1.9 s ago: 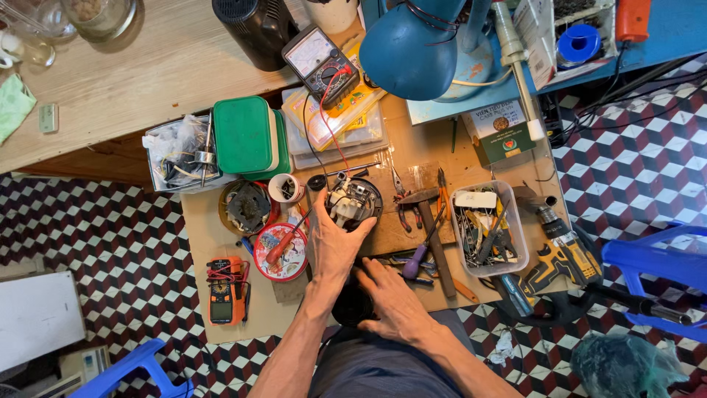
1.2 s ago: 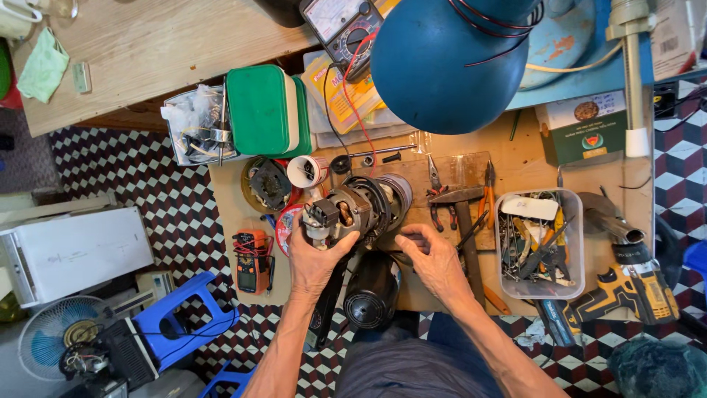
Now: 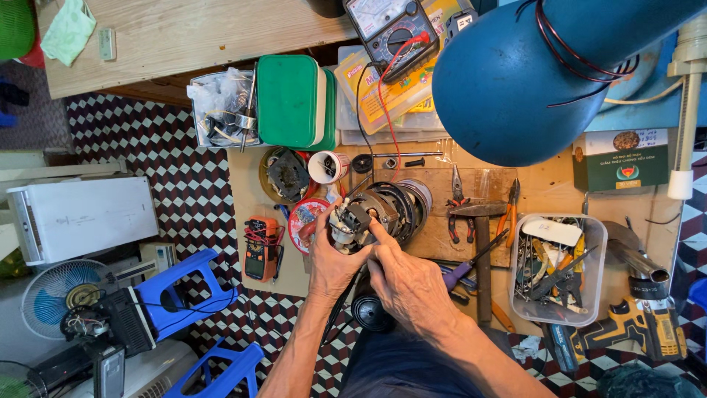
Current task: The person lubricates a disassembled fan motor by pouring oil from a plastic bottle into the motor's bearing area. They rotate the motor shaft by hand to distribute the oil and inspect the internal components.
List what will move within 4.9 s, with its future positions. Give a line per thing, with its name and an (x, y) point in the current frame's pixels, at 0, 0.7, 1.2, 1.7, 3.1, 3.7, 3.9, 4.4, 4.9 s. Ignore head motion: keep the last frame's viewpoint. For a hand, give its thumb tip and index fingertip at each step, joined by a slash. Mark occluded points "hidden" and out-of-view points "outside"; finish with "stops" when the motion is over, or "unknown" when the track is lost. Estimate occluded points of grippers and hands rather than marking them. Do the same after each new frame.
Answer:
fan motor assembly with black neck: (370, 219) (368, 218) (361, 217) (352, 214) (385, 220) (397, 222) stops
left hand: (374, 245)/(339, 202) (373, 246)/(339, 199) (361, 241)/(335, 200) (343, 224)/(341, 208) (400, 243)/(360, 195) (412, 246)/(373, 197) (414, 246)/(373, 199) (411, 248)/(370, 199) (415, 247)/(367, 198)
right hand: (373, 269)/(379, 256) (369, 272)/(377, 257) (411, 264)/(417, 246) (416, 265)/(422, 244) (419, 252)/(423, 217) (421, 250)/(422, 219) (421, 251)/(425, 219) (403, 255)/(398, 229) (411, 251)/(418, 216)

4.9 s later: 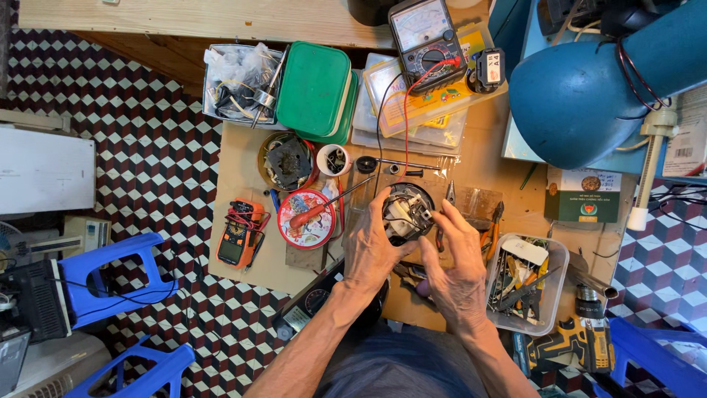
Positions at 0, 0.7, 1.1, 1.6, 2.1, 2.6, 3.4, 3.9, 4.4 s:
fan motor assembly with black neck: (405, 213) (408, 212) (408, 211) (405, 213) (407, 207) (414, 200) (396, 206) (391, 205) (389, 194)
left hand: (419, 243)/(385, 189) (421, 240)/(387, 187) (422, 241)/(385, 190) (420, 245)/(376, 189) (418, 236)/(382, 184) (430, 231)/(388, 173) (402, 240)/(362, 180) (381, 176)/(354, 140) (382, 181)/(353, 143)
right hand: (423, 244)/(439, 212) (430, 242)/(442, 210) (433, 245)/(433, 215) (463, 236)/(485, 210) (472, 227)/(486, 208) (482, 223)/(492, 204) (481, 235)/(488, 217) outside/(659, 180) outside

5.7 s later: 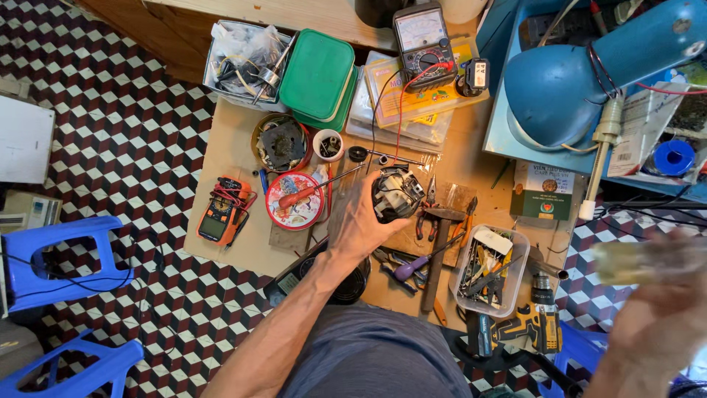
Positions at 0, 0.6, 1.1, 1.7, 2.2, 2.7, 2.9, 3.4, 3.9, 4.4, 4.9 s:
fan motor assembly with black neck: (395, 193) (394, 195) (370, 194) (341, 183) (327, 199) (315, 201) (314, 202) (344, 221) (374, 234) (367, 244) (362, 261)
clear plastic oil bottle with green cap: (646, 263) (472, 288) (454, 279) (448, 276) (414, 227) (410, 201) (415, 205) (463, 256) (493, 267) (460, 252) (462, 279)
left hand: (407, 222)/(375, 171) (404, 217)/(375, 165) (373, 219)/(348, 170) (333, 202)/(325, 176) (326, 218)/(312, 183) (306, 217)/(295, 185) (300, 217)/(297, 190) (326, 249)/(322, 203) (346, 255)/(349, 216) (337, 259)/(349, 219) (337, 291)/(355, 220)
right hand: (680, 267)/(681, 253) (481, 284)/(471, 261) (455, 280)/(451, 262) (452, 278)/(444, 257) (423, 227)/(410, 206) (410, 193)/(411, 195) (413, 203)/(419, 198) (471, 258)/(456, 235) (500, 285)/(483, 246) (462, 262)/(438, 243) (464, 297)/(436, 259)

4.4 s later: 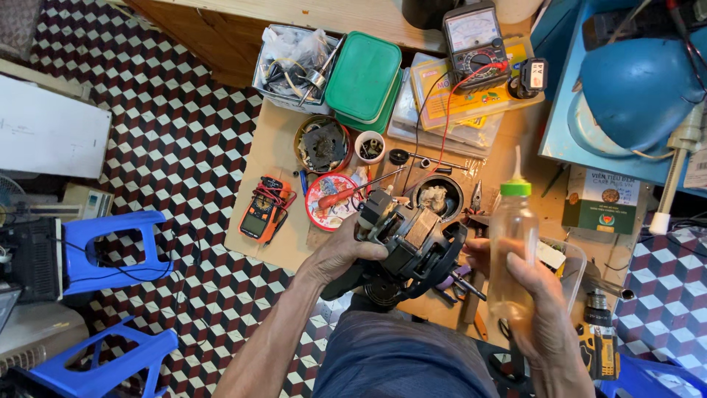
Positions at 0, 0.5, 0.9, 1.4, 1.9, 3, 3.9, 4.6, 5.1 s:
fan motor assembly with black neck: (413, 241) (409, 257) (395, 257) (372, 242) (366, 240) (377, 210) (402, 200) (425, 198) (463, 189)
clear plastic oil bottle with green cap: (513, 254) (513, 283) (500, 291) (450, 263) (456, 254) (480, 227) (438, 338) (460, 326) (504, 287)
left hand: (383, 254)/(394, 215) (383, 286)/(402, 216) (367, 285)/(393, 214) (338, 265)/(366, 204) (342, 260)/(363, 201) (349, 218)/(358, 181) (377, 194)/(388, 178) (392, 150)/(424, 160) (440, 153)/(474, 171)
right hand: (518, 263)/(488, 244) (520, 300)/(484, 261) (503, 308)/(475, 269) (437, 280)/(428, 236) (446, 268)/(437, 243) (459, 246)/(455, 202) (426, 365)/(419, 320) (468, 368)/(449, 330) (515, 300)/(489, 310)

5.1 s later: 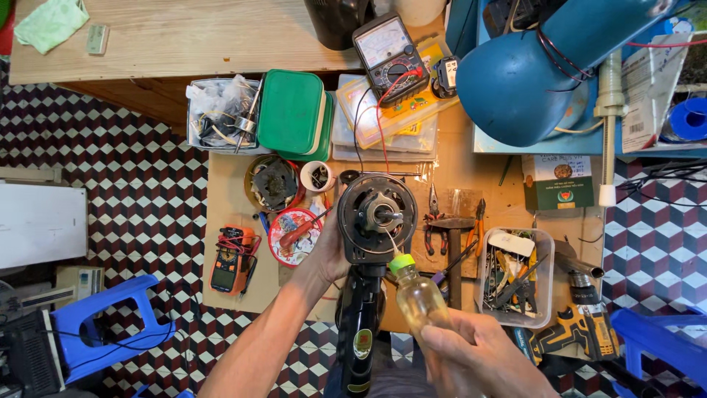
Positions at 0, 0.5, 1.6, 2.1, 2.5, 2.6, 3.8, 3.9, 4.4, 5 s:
fan motor assembly with black neck: (376, 219) (395, 197) (397, 191) (397, 190) (397, 190) (397, 190) (397, 190) (397, 189) (397, 191) (389, 195)
clear plastic oil bottle with green cap: (424, 312) (452, 261) (443, 233) (443, 234) (443, 234) (442, 234) (442, 233) (442, 233) (441, 233) (523, 272)
left hand: (345, 191)/(382, 199) (363, 169)/(398, 172) (365, 163)/(400, 166) (365, 162)/(400, 166) (365, 163)/(400, 166) (365, 163)/(400, 166) (366, 163)/(401, 165) (366, 163)/(401, 165) (367, 163)/(400, 166) (367, 173)/(393, 176)
right hand: (429, 327)/(421, 336) (440, 260)/(463, 289) (432, 245)/(467, 259) (433, 246)/(467, 260) (433, 251)/(465, 258) (434, 248)/(469, 260) (433, 246)/(470, 258) (432, 246)/(471, 258) (431, 246)/(471, 260) (508, 279)/(516, 262)

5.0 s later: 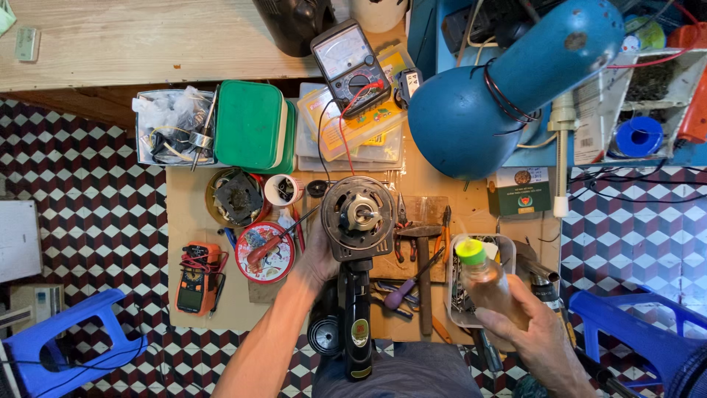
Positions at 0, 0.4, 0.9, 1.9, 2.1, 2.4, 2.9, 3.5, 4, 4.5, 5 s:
fan motor assembly with black neck: (358, 218) (350, 232) (332, 233) (328, 229) (330, 227) (331, 227) (330, 228) (332, 227) (316, 233) (310, 242) (327, 261)
clear plastic oil bottle with green cap: (492, 294) (460, 273) (428, 291) (385, 261) (381, 260) (376, 261) (374, 265) (377, 262) (456, 296) (389, 256) hidden
left hand: (334, 196)/(361, 198) (325, 208)/(353, 209) (310, 221)/(335, 215) (316, 217)/(341, 216) (321, 216)/(344, 218) (321, 217)/(343, 217) (324, 219)/(346, 221) (325, 219)/(345, 220) (304, 225)/(320, 220) (292, 235)/(311, 228) (280, 239)/(318, 228)
right hand: (476, 305)/(486, 281) (450, 291)/(460, 257) (420, 310)/(427, 268) (378, 276)/(395, 244) (372, 274)/(405, 281) (366, 272)/(398, 281) (361, 276)/(408, 295) (369, 275)/(416, 288) (445, 317)/(455, 265) (380, 263)/(393, 237) (342, 307)/(340, 274)

